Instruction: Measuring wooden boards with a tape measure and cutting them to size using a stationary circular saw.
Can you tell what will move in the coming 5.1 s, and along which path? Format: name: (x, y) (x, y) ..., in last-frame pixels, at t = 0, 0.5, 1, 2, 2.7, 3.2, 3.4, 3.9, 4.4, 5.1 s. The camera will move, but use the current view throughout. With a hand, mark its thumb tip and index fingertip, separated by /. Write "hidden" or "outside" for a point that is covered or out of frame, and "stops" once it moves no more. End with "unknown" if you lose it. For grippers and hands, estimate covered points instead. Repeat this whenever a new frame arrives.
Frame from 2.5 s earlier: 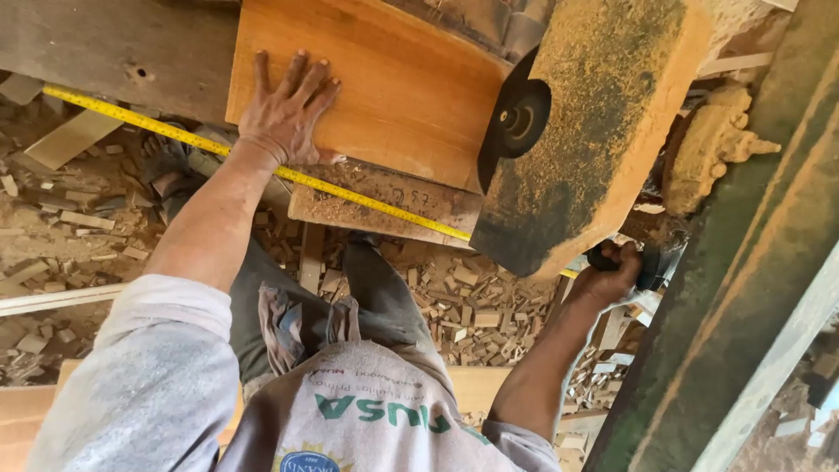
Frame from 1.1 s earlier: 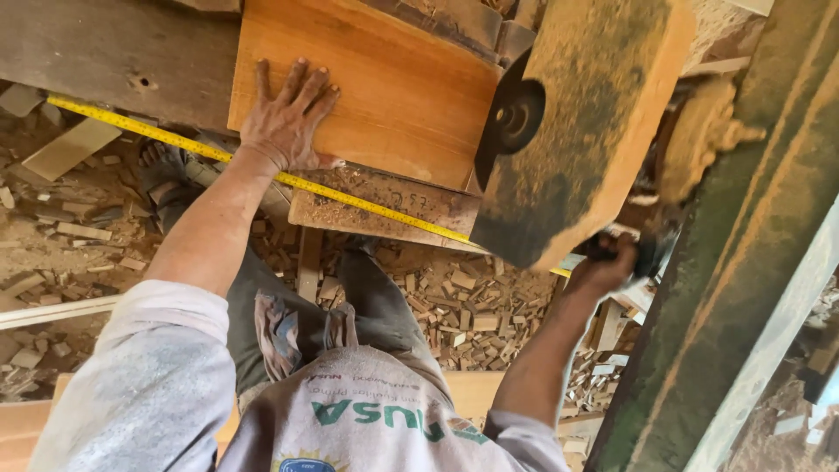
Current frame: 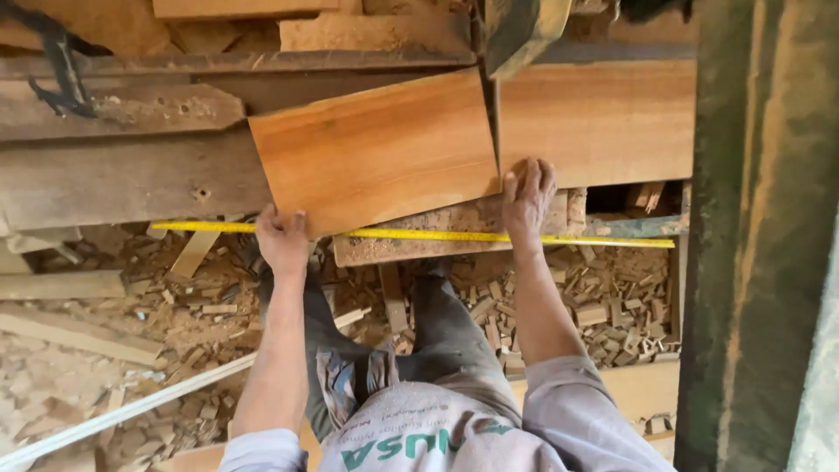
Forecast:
short orange wooden board: (376, 151) (359, 165) (361, 165) (361, 165) (361, 165) (361, 165) (361, 165) (361, 165) (365, 169) (342, 181)
long wooden plank: (596, 122) (540, 142) stops
yellow measuring tape strip: (413, 235) (413, 235) (451, 260) (451, 208) (446, 205) (455, 201) (460, 198) (455, 201) (457, 198) (443, 218)
left hand: (299, 213)/(271, 210) (274, 225)/(257, 222) (263, 249)/(269, 248) (256, 241)/(262, 236) (258, 242)/(262, 240) (259, 238)/(257, 239) (256, 240)/(255, 241) (253, 238)/(253, 242) (264, 237)/(261, 241) (231, 246)/(230, 244)
right hand: (509, 175)/(529, 160) (457, 250)/(463, 238) (480, 262)/(481, 257) (498, 198)/(506, 189) (493, 192)/(506, 185) (496, 193)/(510, 186) (494, 191)/(510, 185) (492, 191)/(509, 190) (491, 191)/(505, 183) (474, 217)/(483, 207)

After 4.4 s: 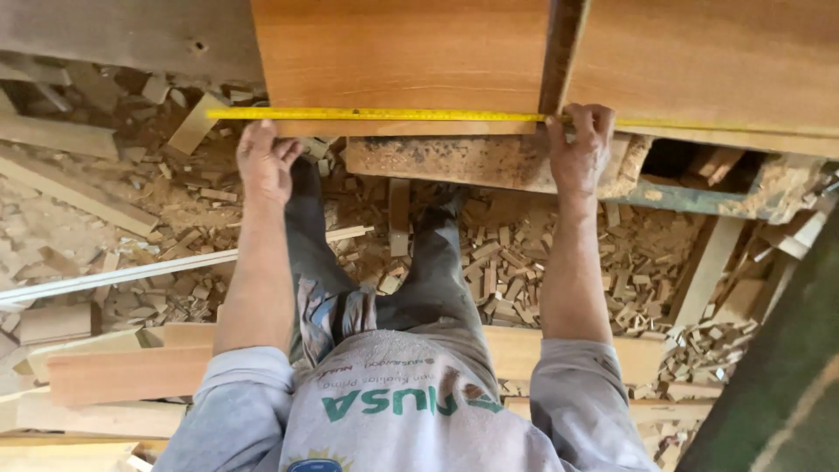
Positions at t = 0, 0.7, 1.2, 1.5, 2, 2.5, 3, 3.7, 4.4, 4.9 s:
short orange wooden board: (404, 55) (374, 68) (373, 64) (374, 66) (372, 68) (370, 65) (372, 65) (368, 73) (358, 74) (358, 81)
yellow measuring tape strip: (505, 118) (480, 140) (461, 142) (454, 143) (442, 146) (439, 144) (438, 142) (443, 139) (455, 144) (460, 146)
left hand: (270, 116)/(267, 121) (232, 122)/(231, 119) (217, 116)/(224, 121) (213, 115)/(226, 124) (211, 118)/(225, 121) (216, 120)/(226, 119) (213, 118)/(224, 117) (219, 114)/(223, 123) (211, 111)/(214, 122) (210, 113)/(215, 122)
right hand: (547, 120)/(567, 112) (517, 146)/(532, 137) (519, 148)/(532, 140) (523, 147)/(519, 138) (501, 151)/(498, 141) (501, 149)/(496, 137) (500, 148)/(495, 137) (497, 143)/(497, 134) (496, 148)/(491, 142) (496, 148)/(502, 139)

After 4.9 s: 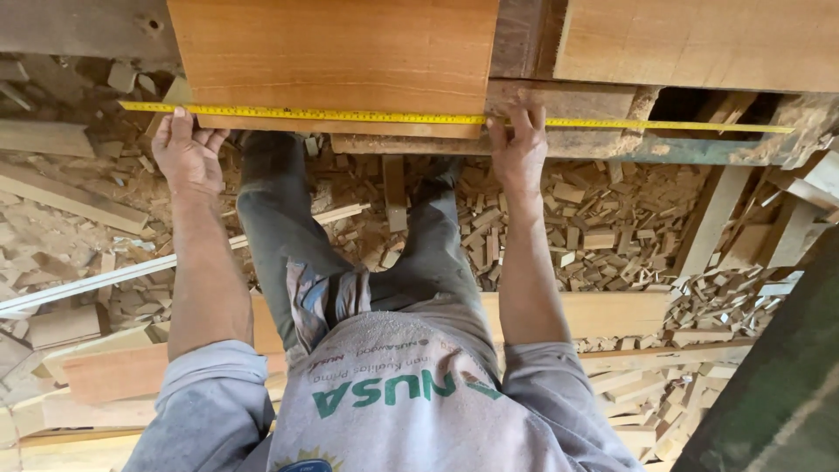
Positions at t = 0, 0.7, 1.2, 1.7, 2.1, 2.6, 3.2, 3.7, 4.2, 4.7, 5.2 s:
short orange wooden board: (336, 55) (336, 57) (353, 55) (394, 86) (379, 85) stops
yellow measuring tape strip: (452, 119) (463, 121) (477, 137) (476, 155) (439, 60) (432, 19) (427, 16) (423, 15) (423, 14) (458, 3) outside
left hand: (180, 106)/(186, 116) (181, 106)/(185, 114) (206, 137)/(209, 141) (252, 150)/(250, 152) (203, 55)/(211, 61) (199, 25)/(215, 32) (200, 22)/(220, 29) (201, 22)/(221, 27) (199, 22)/(218, 27) (200, 23)/(213, 36) (197, 20)/(208, 37)
right hand: (492, 118)/(497, 108) (490, 119)/(497, 109) (501, 136)/(491, 128) (522, 155)/(520, 146) (542, 54)/(543, 44) (551, 10)/outside (550, 10)/outside (547, 11)/outside (548, 10)/outside (548, 9)/outside (548, 7)/outside

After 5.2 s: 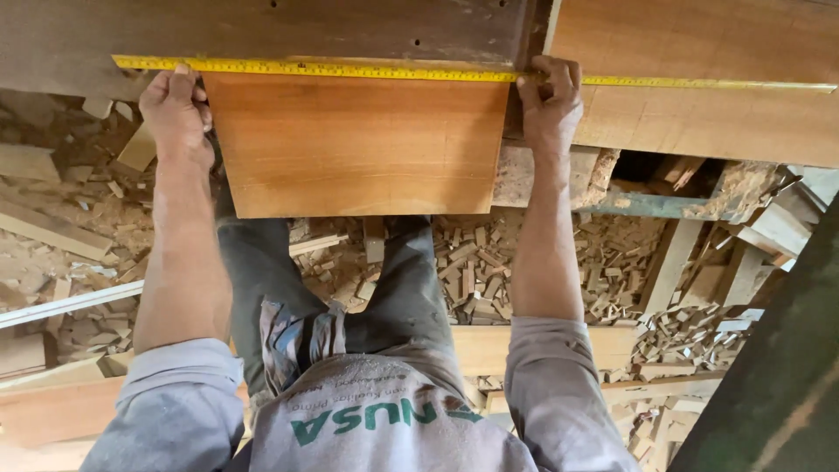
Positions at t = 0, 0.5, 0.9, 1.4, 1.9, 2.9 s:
yellow measuring tape strip: (472, 76) (492, 78) (498, 80) (497, 78) (503, 95) (533, 150)
left hand: (184, 67)/(195, 84) (186, 73)/(190, 84) (185, 70)/(190, 88) (184, 68)/(191, 81) (193, 89)/(203, 104) (247, 244)/(252, 239)
right hand: (523, 79)/(531, 64) (522, 73)/(538, 63) (521, 74)/(536, 63) (523, 72)/(537, 61) (550, 90)/(548, 92) (354, 210)/(365, 184)

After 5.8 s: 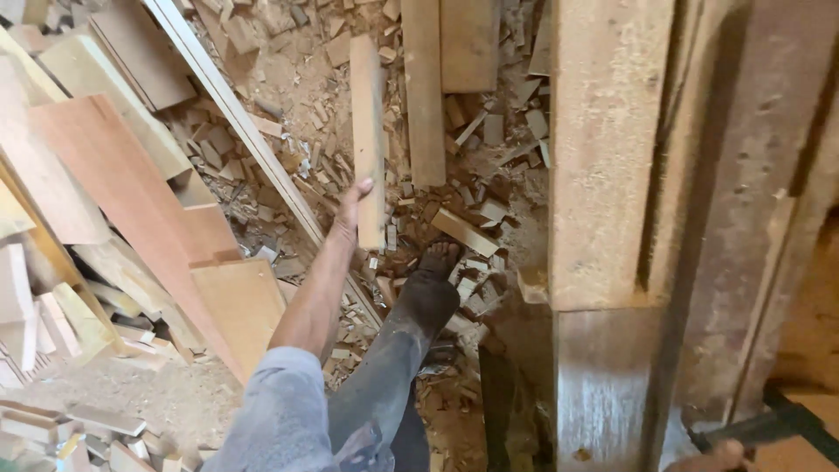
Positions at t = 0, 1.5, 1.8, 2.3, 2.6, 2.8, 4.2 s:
pale wooden batten: (367, 142) outside outside outside (811, 22) (811, 22) hidden
black metal clamp: (773, 426) (824, 467) (833, 470) (830, 466) outside outside (817, 429)
left hand: (373, 181)/(379, 183) outside (498, 11)/outside (574, 73)/outside (718, 199)/(727, 85) (767, 386)/outside (793, 409)/(790, 384)
right hand: (730, 427)/(718, 437) (743, 449)/(726, 457) (749, 451)/(731, 462) (727, 449)/(712, 434) (749, 462)/(742, 440) (747, 456)/(752, 441) (766, 441)/(760, 435)

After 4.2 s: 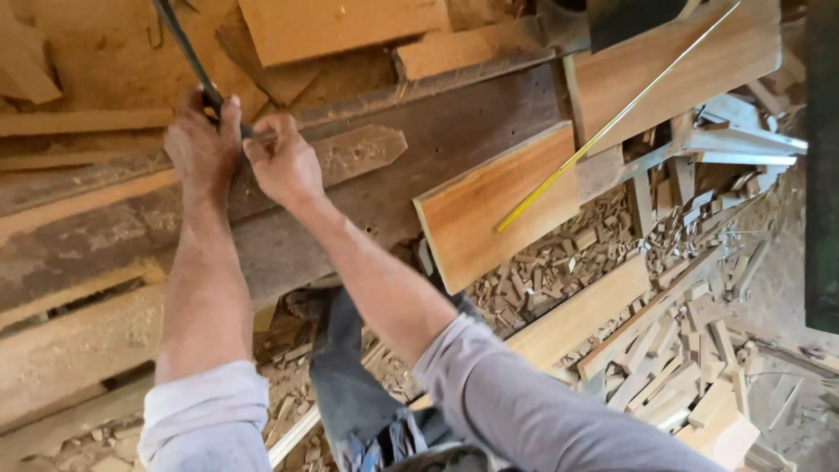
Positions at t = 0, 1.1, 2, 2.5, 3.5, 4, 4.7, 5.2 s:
short orange wooden board: (501, 203) (515, 202) (513, 171) (531, 152) (504, 126) (507, 131) (506, 135) (499, 132)
long wooden plank: (675, 68) (675, 68) (691, 87) (710, 86) stops
yellow measuring tape strip: (616, 121) (665, 102) (693, 110) (700, 120) stops
circular saw head with guard: (629, 20) (629, 20) (629, 20) (629, 20) (629, 20) (629, 20) (629, 20) outside
black metal clamp: (216, 108) (311, 157) stops
left hand: (232, 98)/(214, 99) (454, 267)/(452, 272) (443, 234)/(443, 243) (483, 207)/(452, 206) (456, 215)/(429, 196) (486, 216)/(463, 185) (534, 192)/(529, 133) (540, 189)/(531, 130)
right hand: (251, 142)/(261, 132) (625, 114)/(635, 106) (621, 118)/(632, 103) (580, 187)/(590, 164) (569, 171)/(582, 139) (565, 173)/(582, 137) (671, 87)/(688, 77) outside

